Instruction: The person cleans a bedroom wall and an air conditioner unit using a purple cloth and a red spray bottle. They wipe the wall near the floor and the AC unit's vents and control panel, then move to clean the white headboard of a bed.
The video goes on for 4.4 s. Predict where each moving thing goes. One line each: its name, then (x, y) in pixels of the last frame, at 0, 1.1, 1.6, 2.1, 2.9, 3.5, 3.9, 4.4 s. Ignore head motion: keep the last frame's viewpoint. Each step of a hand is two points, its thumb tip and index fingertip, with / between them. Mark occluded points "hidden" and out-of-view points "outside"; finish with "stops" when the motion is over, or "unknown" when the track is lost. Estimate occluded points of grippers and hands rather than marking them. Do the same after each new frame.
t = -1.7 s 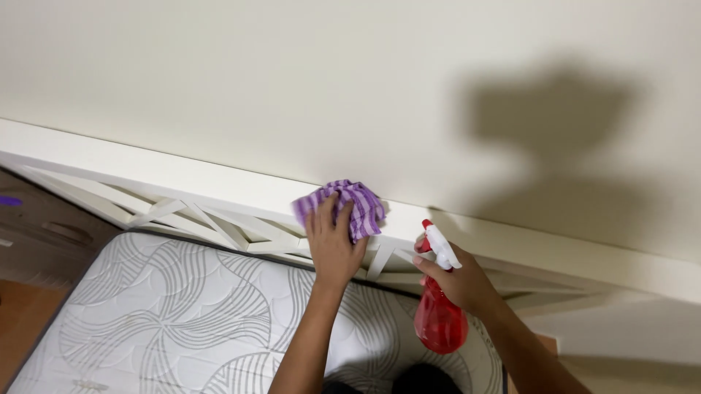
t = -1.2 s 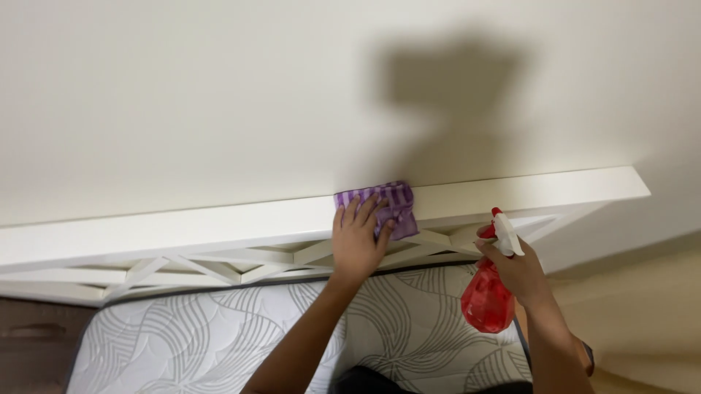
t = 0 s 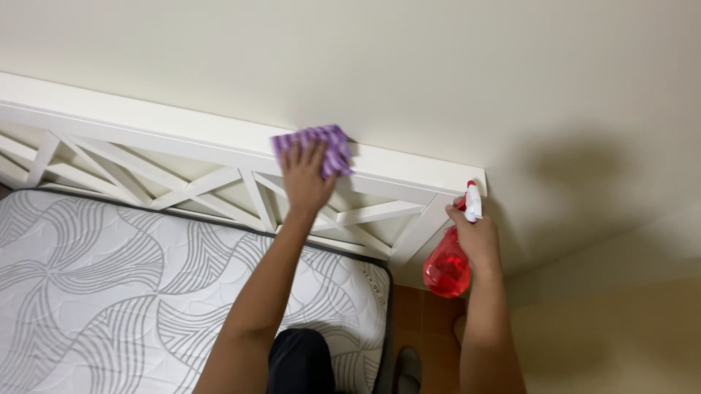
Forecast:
purple striped cloth: (314, 150) (559, 238) (610, 234) (464, 193) (491, 57) outside outside outside
red spray bottle: (452, 251) (588, 278) (659, 268) outside outside outside outside (675, 74)
left hand: (347, 169)/(331, 142) (561, 269)/(568, 243) (610, 266)/(621, 239) (465, 211)/(460, 191) (489, 88)/(495, 85) outside outside outside
right hand: (449, 209)/(454, 207) (571, 244)/(574, 236) (648, 226)/(648, 206) outside outside outside outside outside

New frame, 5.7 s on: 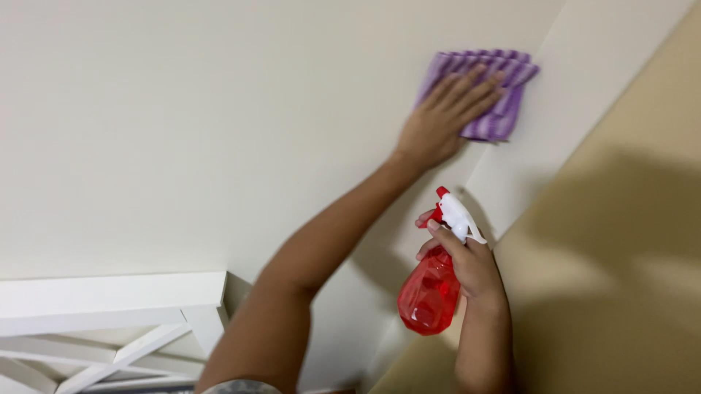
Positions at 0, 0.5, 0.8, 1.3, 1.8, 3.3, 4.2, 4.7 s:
purple striped cloth: (482, 94) (78, 176) (157, 198) (465, 173) (119, 260) (196, 179) (100, 57) (154, 85)
red spray bottle: (435, 274) (352, 243) (348, 239) (453, 282) (322, 283) (372, 302) (402, 293) (417, 290)
left hand: (462, 121)/(501, 84) (102, 189)/(61, 165) (185, 209)/(140, 199) (454, 199)/(482, 171) (121, 259)/(121, 248) (241, 180)/(188, 179) (148, 65)/(114, 40) unknown
right hand: (434, 224)/(432, 203) (343, 199)/(344, 189) (335, 195)/(339, 182) (453, 243)/(455, 226) (303, 246)/(307, 243) (367, 270)/(372, 249) (410, 258)/(410, 249) (421, 254)/(419, 246)

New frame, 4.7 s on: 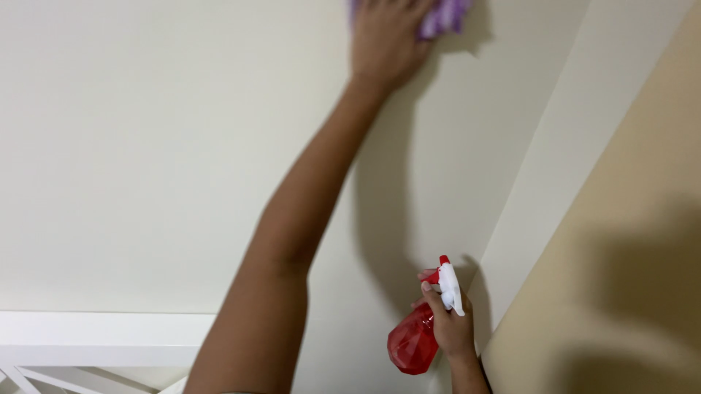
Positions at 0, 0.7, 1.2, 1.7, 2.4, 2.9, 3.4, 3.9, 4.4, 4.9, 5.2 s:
purple striped cloth: (157, 93) (222, 130) (274, 144) (359, 128) (405, 283) outside (434, 261) outside (346, 293) (360, 376) (326, 387)
red spray bottle: (421, 324) (418, 371) (422, 379) (422, 384) (441, 354) (388, 383) outside outside outside outside outside
right hand: (427, 283)/(426, 273) (408, 346)/(408, 334) (408, 368)/(417, 345) (408, 369)/(415, 342) (438, 303)/(434, 290) (378, 342)/(380, 338) (412, 372)/(415, 363) (398, 367)/(400, 345) outside outside (364, 371)/(363, 358)

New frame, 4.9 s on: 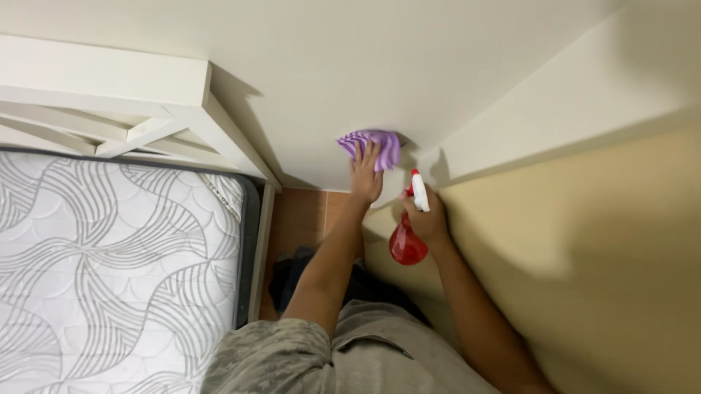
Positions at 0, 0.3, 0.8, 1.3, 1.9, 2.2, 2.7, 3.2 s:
purple striped cloth: (370, 148) (334, 151) (359, 17) (348, 213) (284, 34) (261, 84) (295, 193) (321, 132)
red spray bottle: (410, 227) (380, 167) (376, 209) (379, 191) (365, 199) (400, 211) (358, 186) (376, 193)
left hand: (381, 164)/(378, 141) (304, 158)/(319, 148) (357, 44)/(358, 2) (318, 194)/(332, 192) (302, 46)/(285, 19) (301, 78)/(284, 70) (258, 197)/(282, 180) (328, 147)/(338, 137)
right hand: (401, 195)/(406, 189) (369, 138)/(370, 126) (359, 178)/(361, 173) (359, 159)/(360, 150) (336, 167)/(343, 163) (380, 179)/(384, 174) (335, 158)/(338, 153) (363, 168)/(366, 161)

